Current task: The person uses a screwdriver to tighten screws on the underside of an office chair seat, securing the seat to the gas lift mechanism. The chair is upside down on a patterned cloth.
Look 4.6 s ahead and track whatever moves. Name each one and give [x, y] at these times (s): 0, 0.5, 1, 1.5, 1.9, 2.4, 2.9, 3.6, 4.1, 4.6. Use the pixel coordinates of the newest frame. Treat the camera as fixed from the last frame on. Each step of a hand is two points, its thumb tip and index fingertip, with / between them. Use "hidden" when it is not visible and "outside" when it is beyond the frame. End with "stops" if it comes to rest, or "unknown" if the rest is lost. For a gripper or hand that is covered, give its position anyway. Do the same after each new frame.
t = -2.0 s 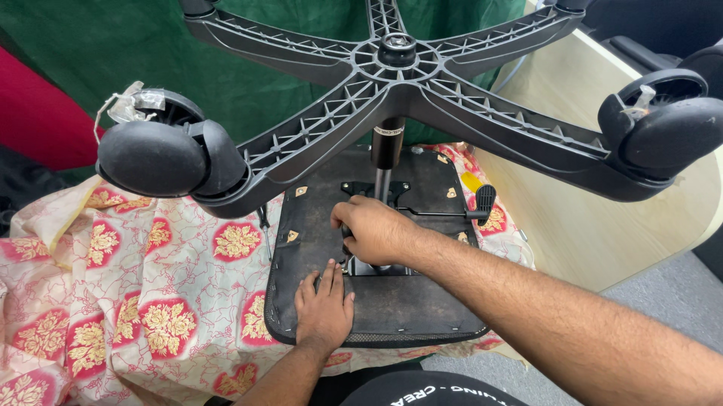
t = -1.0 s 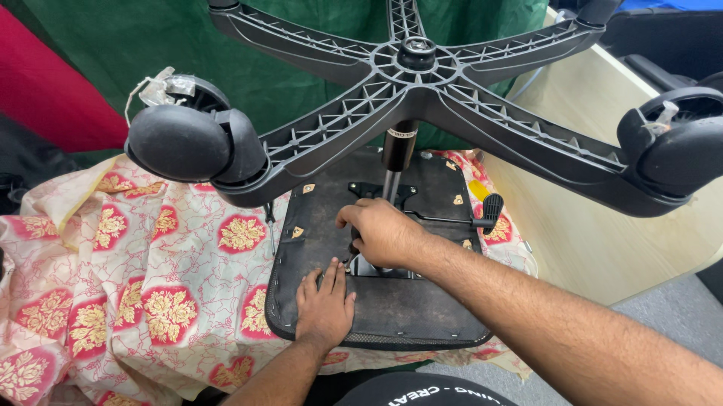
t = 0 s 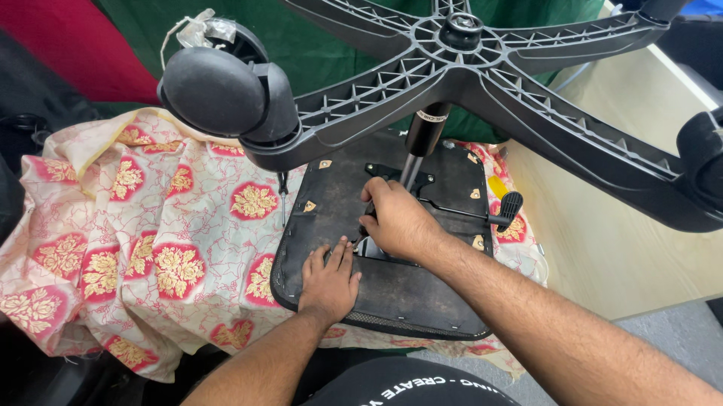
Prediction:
right hand: [363, 221]/[369, 196] [361, 223]/[368, 204] [367, 226]/[372, 206] [365, 223]/[371, 204] [369, 217]/[380, 200] [368, 219]/[379, 202] [373, 218]/[381, 199] [375, 231]/[365, 209] [373, 232]/[375, 209] [376, 231]/[369, 211]

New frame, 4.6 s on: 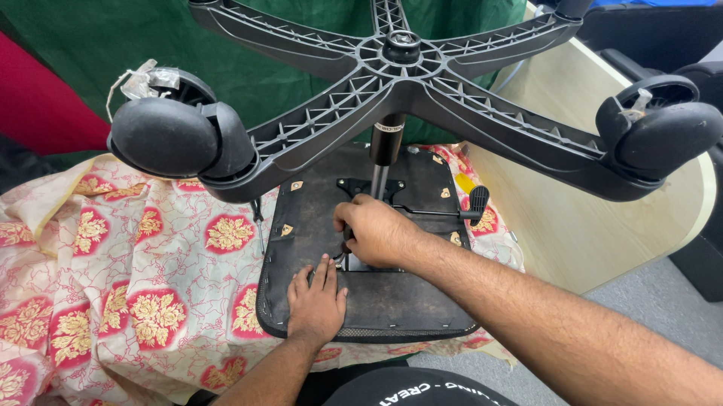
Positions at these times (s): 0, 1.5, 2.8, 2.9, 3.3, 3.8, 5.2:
right hand: [352, 246]/[343, 227] [348, 246]/[344, 225] [341, 242]/[345, 215] [348, 232]/[351, 211] [346, 237]/[351, 213] [352, 234]/[350, 215] [354, 242]/[339, 222]

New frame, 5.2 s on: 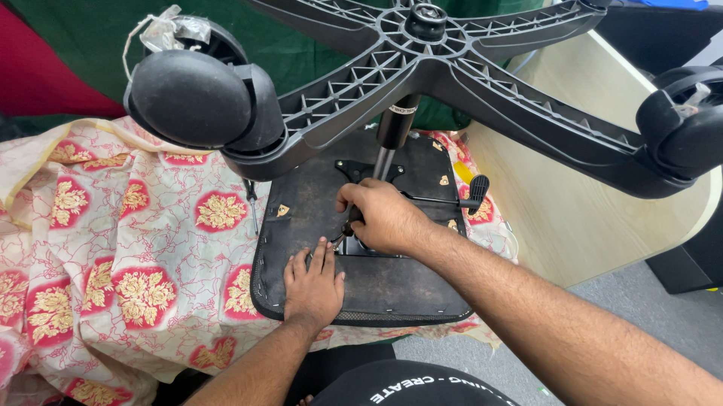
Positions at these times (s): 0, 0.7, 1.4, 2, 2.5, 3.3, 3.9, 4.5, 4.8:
left hand: [341, 275]/[327, 245] [340, 275]/[328, 246] [341, 275]/[329, 247] [341, 276]/[328, 247] [341, 276]/[329, 247] [335, 255]/[339, 244] [341, 254]/[338, 243] [344, 253]/[341, 245] [348, 252]/[337, 246]
right hand: [356, 226]/[342, 206] [343, 230]/[346, 201] [350, 221]/[350, 203] [351, 231]/[342, 209] [351, 226]/[348, 204] [363, 223]/[355, 205] [341, 213]/[357, 195] [347, 216]/[356, 199] [345, 222]/[344, 198]

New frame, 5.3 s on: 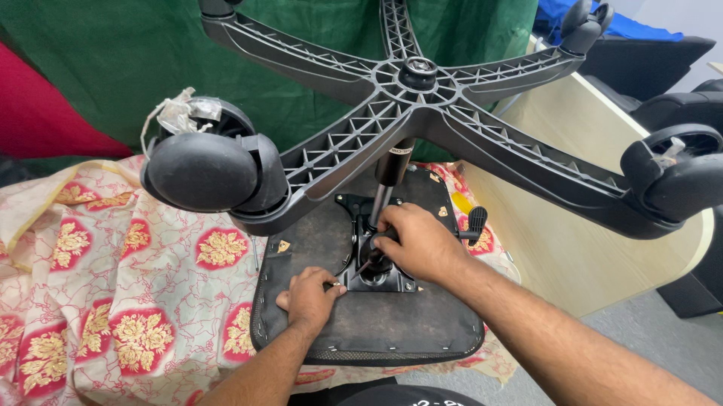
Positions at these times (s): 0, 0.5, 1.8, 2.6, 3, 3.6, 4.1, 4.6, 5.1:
black-handled screwdriver: [377, 250] [443, 288] [448, 275] [443, 268] [439, 257] [438, 259] [433, 255] [426, 257] [423, 256]
small metal screw: [337, 285] [331, 284] [307, 295] stops
left hand: [343, 292]/[337, 285] [340, 287]/[335, 284] [403, 322]/[392, 279] stops
right hand: [380, 244]/[388, 231] [442, 288]/[452, 275] [447, 280]/[455, 262] [433, 262]/[460, 260] [430, 247]/[456, 246] [426, 246]/[454, 245] [422, 246]/[447, 238] [421, 262]/[420, 240] [424, 263]/[419, 246]

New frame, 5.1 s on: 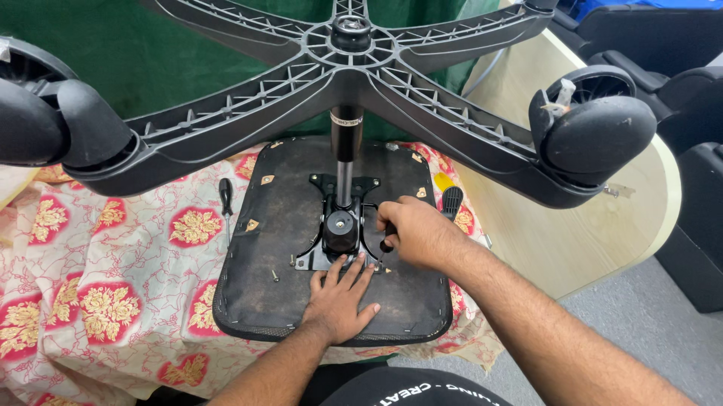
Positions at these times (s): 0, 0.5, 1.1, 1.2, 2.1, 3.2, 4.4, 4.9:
right hand: [389, 244]/[385, 227] [399, 244]/[400, 225] [389, 243]/[387, 231] [393, 245]/[391, 228] [393, 233]/[409, 217] [392, 234]/[416, 222] [398, 232]/[410, 219] [396, 228]/[409, 221]

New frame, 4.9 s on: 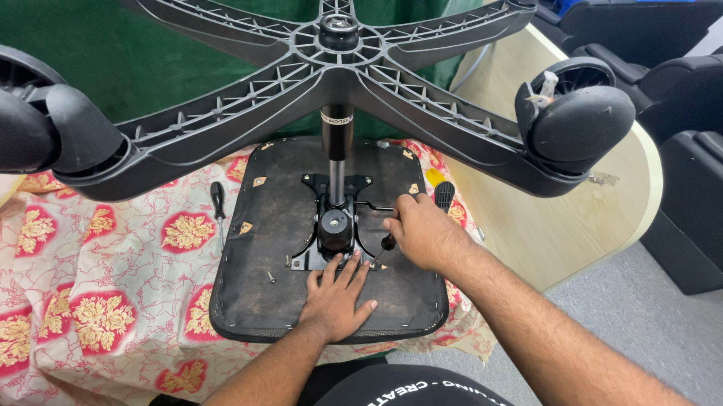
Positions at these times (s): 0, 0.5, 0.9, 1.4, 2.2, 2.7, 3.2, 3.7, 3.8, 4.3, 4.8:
right hand: [389, 225]/[401, 216] [382, 227]/[395, 214] [396, 246]/[379, 228] [388, 237]/[396, 218] [389, 242]/[386, 225] [377, 236]/[384, 215] [377, 230]/[387, 213] [386, 247]/[366, 230] [379, 242]/[375, 216] [393, 243]/[385, 224] [386, 243]/[386, 226]

